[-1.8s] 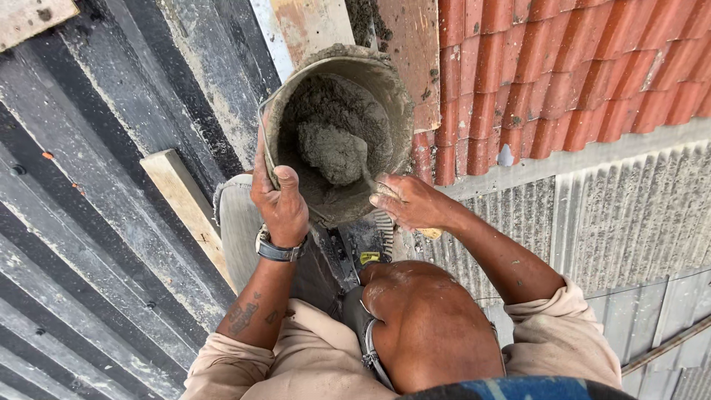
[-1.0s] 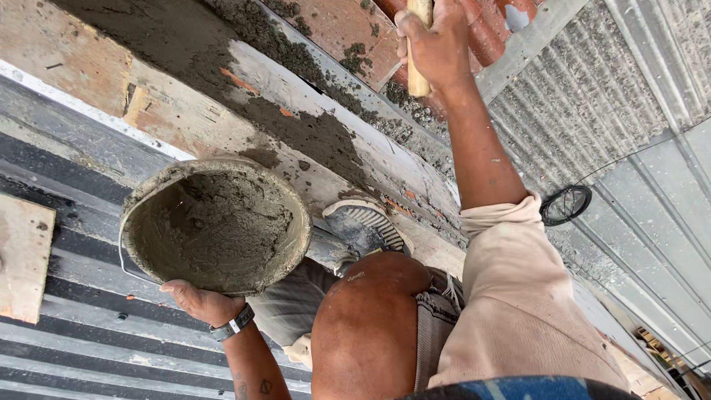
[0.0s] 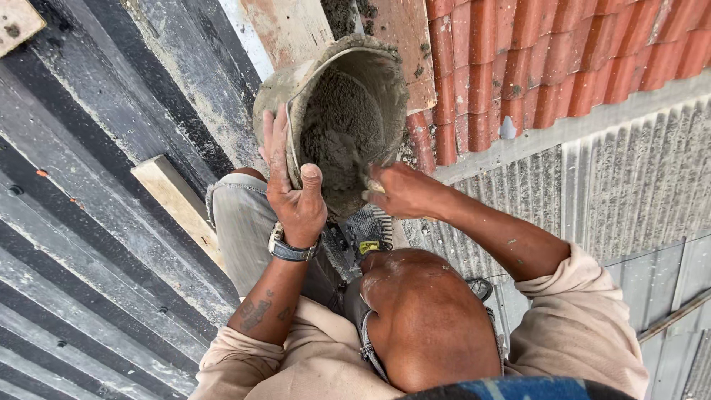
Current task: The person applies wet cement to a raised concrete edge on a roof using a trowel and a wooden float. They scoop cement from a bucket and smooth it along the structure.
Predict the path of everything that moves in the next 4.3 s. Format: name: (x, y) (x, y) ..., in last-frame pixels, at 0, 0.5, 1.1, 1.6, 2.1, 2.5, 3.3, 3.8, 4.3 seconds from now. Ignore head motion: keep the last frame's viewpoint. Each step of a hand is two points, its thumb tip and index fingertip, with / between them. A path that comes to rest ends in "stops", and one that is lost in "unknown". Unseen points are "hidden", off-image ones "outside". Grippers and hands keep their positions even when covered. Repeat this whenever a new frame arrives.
cement-coated grey bucket: (331, 122) (301, 134) (241, 148) (307, 127) (335, 123) (298, 125) (280, 136) (257, 151) (250, 148)
wooden-handled trowel: (361, 174) (366, 185) (478, 36) (402, 125) (373, 173) (376, 169) (418, 99) (384, 99) (390, 112)
left hand: (319, 166)/(286, 115) (218, 159)/(228, 160) (169, 187)/(178, 162) (230, 167)/(229, 133) (306, 167)/(273, 120) (212, 148)/(226, 153) (255, 169)/(189, 149) (188, 169)/(186, 151) (180, 166)/(178, 147)
right hand: (370, 193)/(375, 171) (390, 208)/(378, 184) (460, 51)/(472, 35) (422, 161)/(421, 137) (388, 207)/(387, 182) (404, 203)/(392, 180) (401, 139)/(408, 121) (385, 121)/(390, 114) (399, 143)/(397, 126)

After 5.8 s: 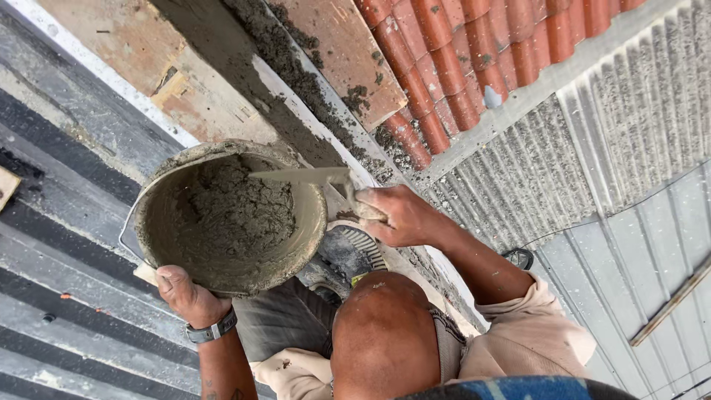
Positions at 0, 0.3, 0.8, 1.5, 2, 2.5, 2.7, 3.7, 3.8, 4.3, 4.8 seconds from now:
cement-coated grey bucket: (231, 218) (262, 224) (252, 217) (228, 220) (226, 230) (244, 229) (241, 240) (253, 219) (240, 212) (218, 236) (225, 236)
wooden-handled trowel: (333, 180) (282, 209) (314, 224) (293, 229) (434, 49) (298, 70) (331, 134) (311, 211) (297, 221) (391, 103) (310, 107)
left hand: (160, 266)/(171, 234) (223, 269)/(196, 234) (237, 262)/(210, 218) (165, 264)/(180, 249) (166, 282)/(169, 250) (172, 278)/(187, 269) (174, 292)/(178, 264) (209, 271)/(183, 233) (186, 270)/(166, 240) (154, 288)/(162, 263) (156, 291)/(166, 262)
right hand: (366, 218)/(355, 198) (321, 232)/(310, 209) (328, 248)/(329, 221) (325, 252)/(305, 228) (418, 78)/(409, 56) (306, 114)/(306, 102) (346, 171)/(341, 155) (331, 241)/(337, 215) (313, 247)/(317, 219) (394, 149)/(383, 127) (312, 146)/(316, 127)

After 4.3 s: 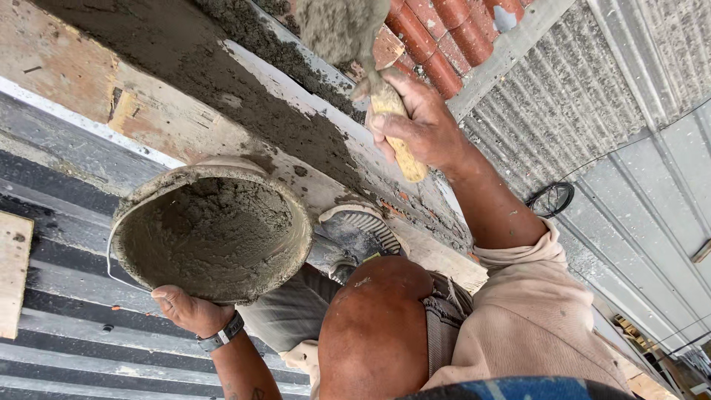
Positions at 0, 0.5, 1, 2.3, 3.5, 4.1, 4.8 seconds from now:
cement-coated grey bucket: (212, 231) (219, 231) (222, 225) (220, 224) (213, 204) (195, 211) (211, 192)
wooden-handled trowel: (364, 67) (292, 79) (301, 112) (272, 99) (304, 163) (285, 208) (264, 202)
left hand: (154, 291)/(162, 264) (155, 294)/(164, 263) (163, 281)/(163, 249) (158, 272)/(163, 243) (159, 239)/(151, 218) (197, 257)/(159, 221) (159, 253)/(161, 234)
right hand: (374, 122)/(359, 97) (302, 122)/(303, 101) (321, 145)/(319, 131) (295, 135)/(293, 115) (323, 196)/(316, 181) (284, 225)/(316, 220) (284, 231)/(289, 211)

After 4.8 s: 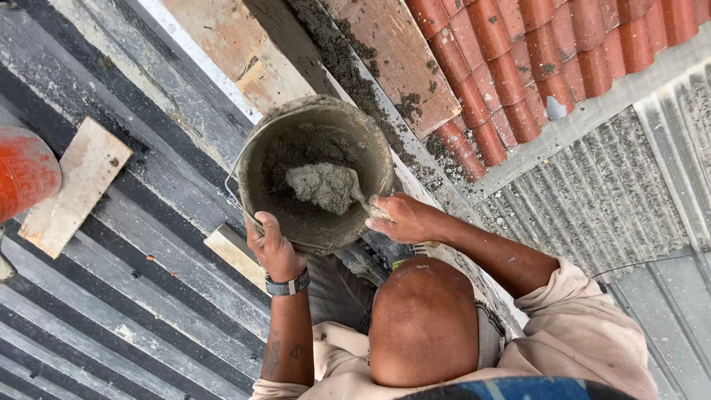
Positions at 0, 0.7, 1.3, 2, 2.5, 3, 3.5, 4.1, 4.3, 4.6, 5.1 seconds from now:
cement-coated grey bucket: (314, 173) (305, 202) (304, 218) (301, 219) (291, 205) (297, 213) (283, 207) (282, 204) (277, 210) (281, 204) (292, 205)
wooden-handled trowel: (353, 196) (480, 22) (350, 71) (355, 71) (359, 61) (348, 93) (418, 65) (355, 96) (329, 101) (350, 112) (375, 144)
left hand: (261, 215)/(261, 201) (256, 232)/(254, 211) (245, 244)/(247, 229) (247, 243)/(247, 225) (233, 231)/(236, 216) (246, 243)/(246, 222) (233, 239)/(238, 220) (230, 234)/(230, 214) (230, 239)/(228, 219) (229, 231)/(230, 209) (246, 232)/(246, 211)
right hand: (368, 225)/(371, 210) (457, 67)/(458, 42) (350, 84)/(356, 80) (367, 75)/(360, 84) (367, 101)/(372, 82) (355, 125)/(356, 108) (408, 113)/(404, 94) (373, 109)/(368, 101) (344, 103)/(346, 98) (356, 102)/(353, 106) (397, 141)/(389, 153)

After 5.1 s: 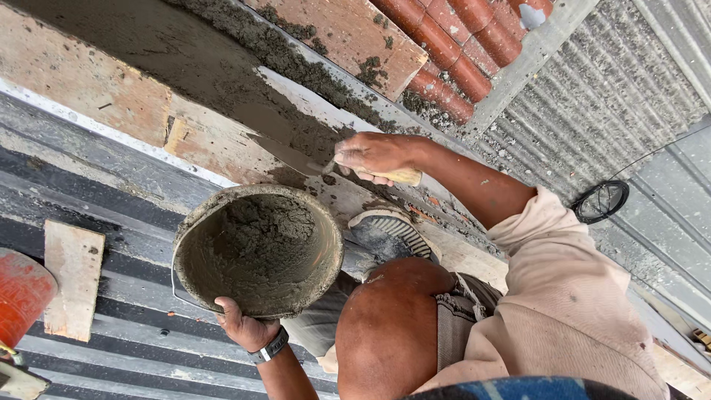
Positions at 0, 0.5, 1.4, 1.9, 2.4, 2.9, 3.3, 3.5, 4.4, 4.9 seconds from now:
cement-coated grey bucket: (258, 251) (271, 225) (254, 209) (254, 209) (270, 220) (253, 221) (261, 215) (265, 229) (242, 219) (261, 219)
wooden-handled trowel: (322, 167) (290, 186) (322, 201) (346, 212) (341, 156) (329, 224) (297, 174) (307, 168) (338, 194) (326, 199)
left hand: (216, 299)/(213, 271) (260, 274)/(221, 256) (271, 247)/(239, 227) (284, 249)/(253, 230) (294, 244)/(256, 213) (276, 250)/(231, 226) (270, 247)/(223, 220) (271, 250)/(225, 224) (276, 247)/(238, 218) (264, 258)/(218, 238)
right hand: (343, 160)/(340, 170) (338, 211)/(320, 186) (353, 207)/(341, 188) (336, 212)/(344, 210) (365, 185)/(357, 164) (334, 231)/(343, 223) (342, 188)/(326, 168) (353, 194)/(338, 165) (357, 194)/(364, 174) (336, 218)/(339, 194)

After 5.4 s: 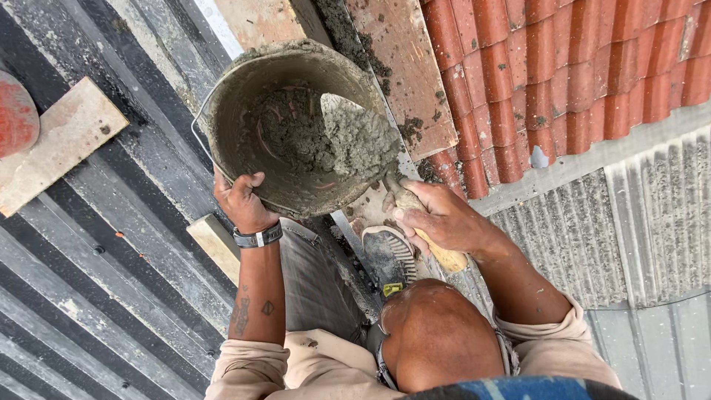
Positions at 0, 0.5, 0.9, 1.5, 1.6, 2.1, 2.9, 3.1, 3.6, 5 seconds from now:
cement-coated grey bucket: (297, 129) (339, 132) (329, 140) (254, 148) (208, 147) (200, 130) (186, 141) stops
wooden-handled trowel: (387, 172) (370, 148) (390, 200) (395, 201) (416, 193) (483, 191) (540, 252) (559, 282) (550, 312) (507, 114)
left hand: (258, 179)/(233, 142) (297, 186)/(270, 144) (330, 204)/(327, 170) (232, 211)/(204, 183) (199, 207)/(170, 184) (181, 175)/(187, 160) (333, 121)/(329, 90) (339, 118)/(329, 81) (382, 143)/(374, 104) (306, 27)/outside
right hand: (399, 215)/(393, 214) (392, 189)/(401, 166) (379, 198)/(395, 193) (414, 236)/(406, 235) (430, 226)/(420, 222) (485, 211)/(475, 205) (537, 261)/(522, 249) (557, 299)/(540, 286) (555, 338)/(532, 321) (490, 118)/(498, 110)

